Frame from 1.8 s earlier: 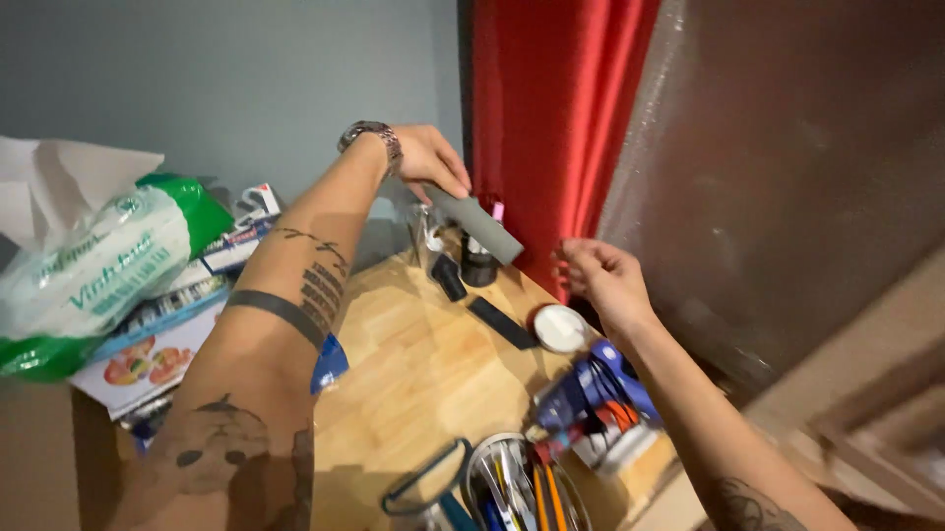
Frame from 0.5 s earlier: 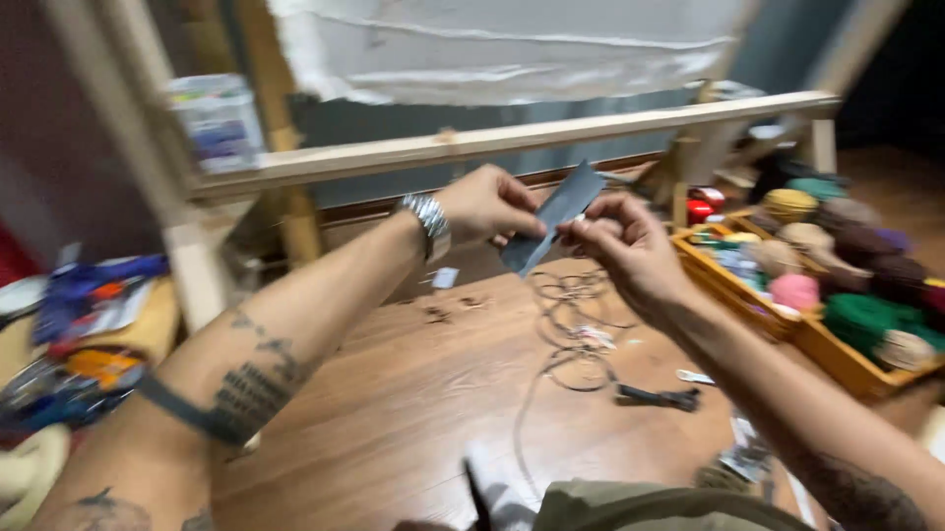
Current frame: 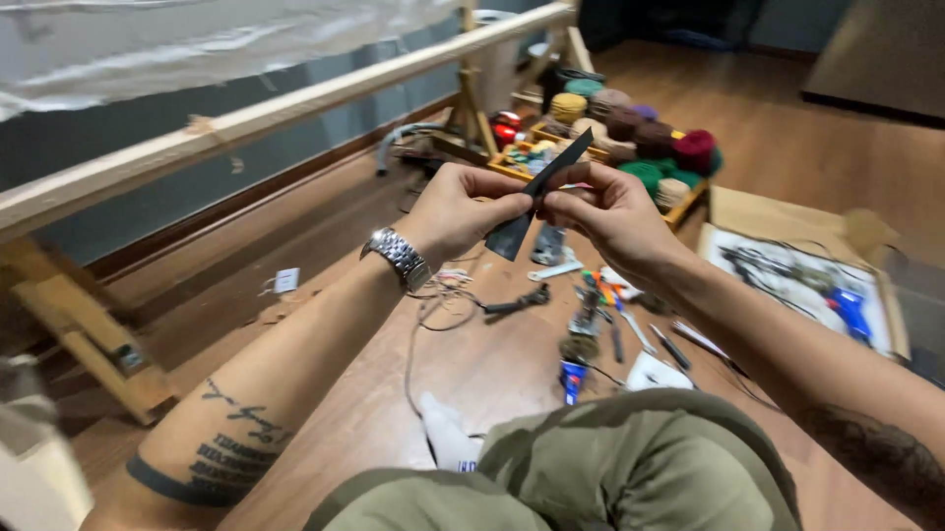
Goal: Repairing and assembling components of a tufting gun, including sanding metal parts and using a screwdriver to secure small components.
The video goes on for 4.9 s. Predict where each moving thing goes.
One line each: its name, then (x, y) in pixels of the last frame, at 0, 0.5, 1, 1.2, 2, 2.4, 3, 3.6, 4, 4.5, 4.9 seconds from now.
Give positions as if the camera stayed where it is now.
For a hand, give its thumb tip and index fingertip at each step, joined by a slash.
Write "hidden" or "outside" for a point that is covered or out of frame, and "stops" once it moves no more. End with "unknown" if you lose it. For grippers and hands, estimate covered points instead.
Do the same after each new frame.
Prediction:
grey sandpaper strip: (537, 192) (706, 256) (692, 270) (688, 322) (685, 413) (686, 440) (696, 427) stops
large yellow and black screwdriver: hidden (738, 426) (738, 426) (738, 426) (738, 426) (727, 415) (760, 404) stops
left hand: (529, 202)/(536, 188) (703, 273)/(711, 256) (690, 280)/(694, 285) (689, 326)/(678, 327) (677, 423)/(684, 400) (686, 448)/(679, 425) (706, 454)/(689, 412) (713, 457)/(687, 401) stops
right hand: (546, 197)/(546, 180) (714, 259)/(711, 240) (691, 275)/(686, 269) (689, 322)/(689, 314) (708, 379)/(709, 379) (715, 417)/(716, 418) (695, 410)/(692, 410) (705, 435)/(710, 433) (708, 428)/(712, 424) (703, 410)/(704, 412) (703, 408)/(705, 409)

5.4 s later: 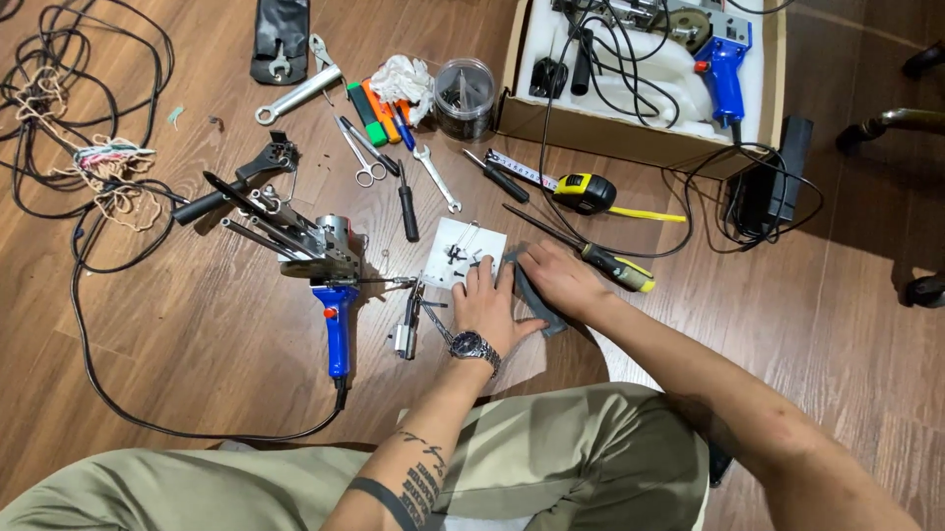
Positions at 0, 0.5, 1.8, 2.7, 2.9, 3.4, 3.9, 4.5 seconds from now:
right hand: (531, 270)/(531, 268) (537, 283)/(539, 282) (530, 272)/(530, 272) (528, 271)/(529, 272) (537, 286)/(539, 286) (539, 286)/(538, 284) (537, 281)/(535, 280) (525, 263)/(525, 263)

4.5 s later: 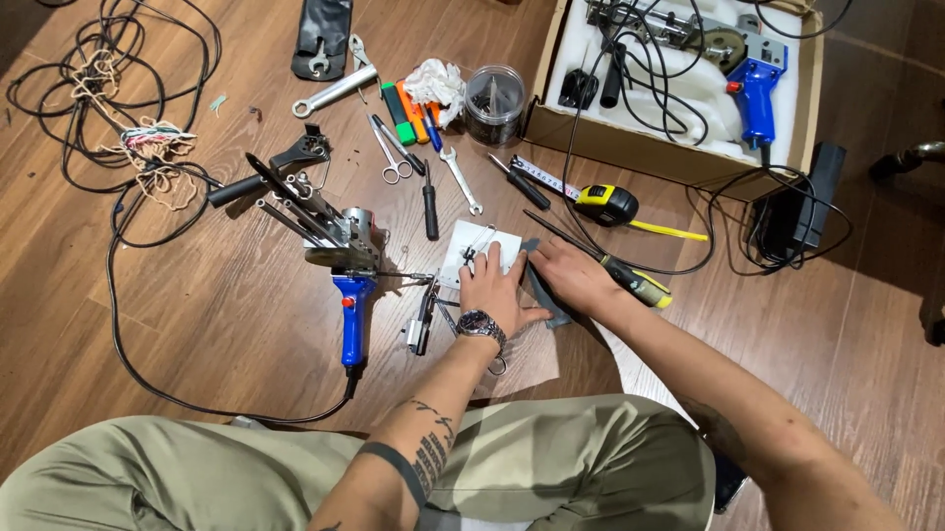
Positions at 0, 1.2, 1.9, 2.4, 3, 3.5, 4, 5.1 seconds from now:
right hand: (541, 267)/(540, 268) (546, 278)/(545, 277) (554, 297)/(554, 298) (553, 295)/(558, 296) (540, 264)/(541, 265) (539, 266)/(540, 267) (540, 267)/(539, 268) (557, 289)/(561, 293)

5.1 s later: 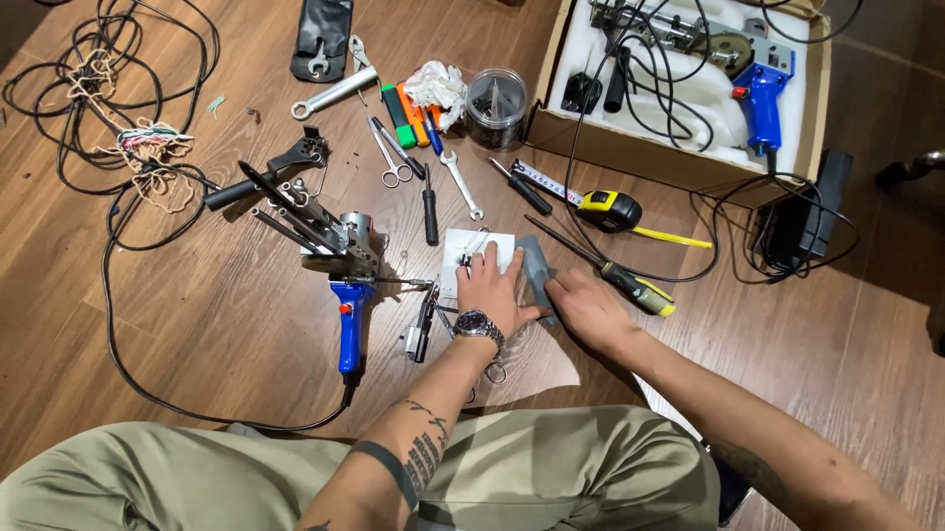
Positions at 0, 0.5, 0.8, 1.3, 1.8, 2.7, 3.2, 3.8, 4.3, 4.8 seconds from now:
left hand: (546, 314)/(518, 251) (546, 316)/(520, 251) (545, 314)/(520, 252) (549, 316)/(521, 252) (540, 277)/(539, 261) (557, 277)/(561, 260) (558, 278)/(556, 263) (553, 279)/(550, 265) stops
right hand: (557, 296)/(562, 300) (549, 275)/(553, 274) (549, 286)/(554, 285) (551, 291)/(559, 297) (556, 271)/(549, 268) (562, 269)/(553, 270) (563, 271)/(550, 270) (558, 276)/(544, 271) (560, 272)/(549, 268) (560, 273)/(553, 273)

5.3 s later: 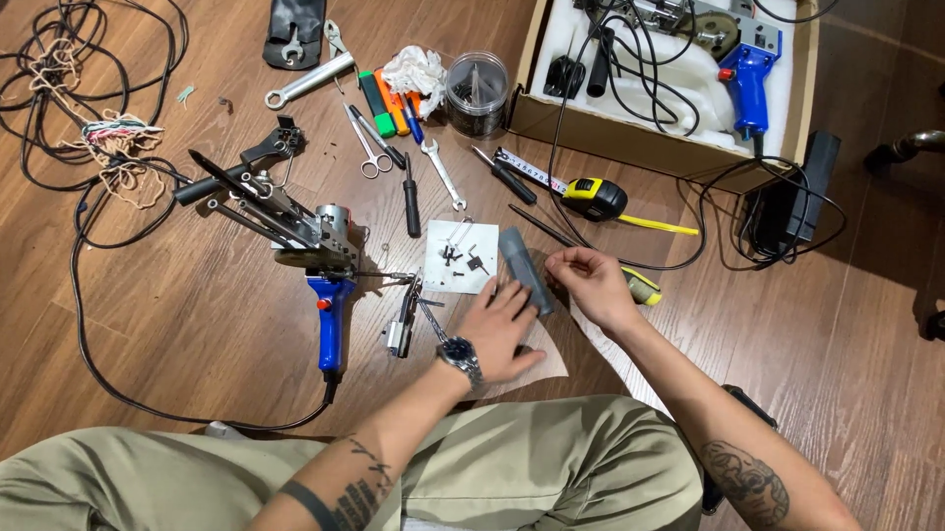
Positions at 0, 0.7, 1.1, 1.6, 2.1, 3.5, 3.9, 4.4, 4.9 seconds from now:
grey sandpaper strip: (526, 271) (534, 276) (532, 276) (524, 273) (525, 272) (537, 281) (535, 283) (538, 284) (539, 292)
left hand: (549, 354)/(537, 310) (554, 342)/(529, 286) stops
right hand: (550, 264)/(547, 260) (545, 288)/(551, 285) (545, 285)/(551, 283) (534, 278)/(547, 282) (529, 276)/(541, 278) (546, 282)/(550, 283) (540, 283)/(535, 277) (547, 286)/(537, 278) (529, 272)/(517, 265)

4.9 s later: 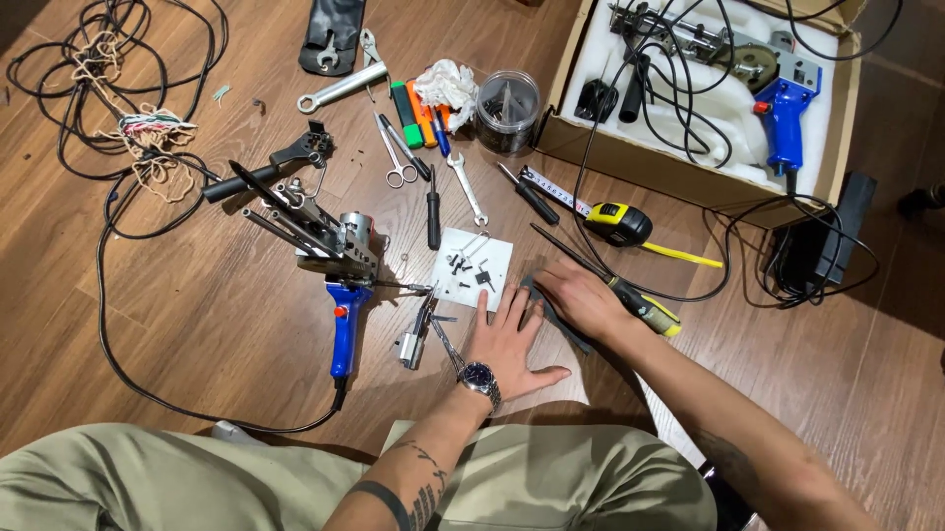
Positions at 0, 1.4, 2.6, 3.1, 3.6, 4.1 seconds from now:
grey sandpaper strip: (552, 311) (551, 310) (537, 297) (536, 287) (544, 292) (548, 297)
right hand: (543, 290)/(531, 282) (538, 287)/(539, 285) (531, 288)/(533, 283) (533, 291)/(538, 288) (549, 296)/(555, 296) (553, 303)/(561, 307)

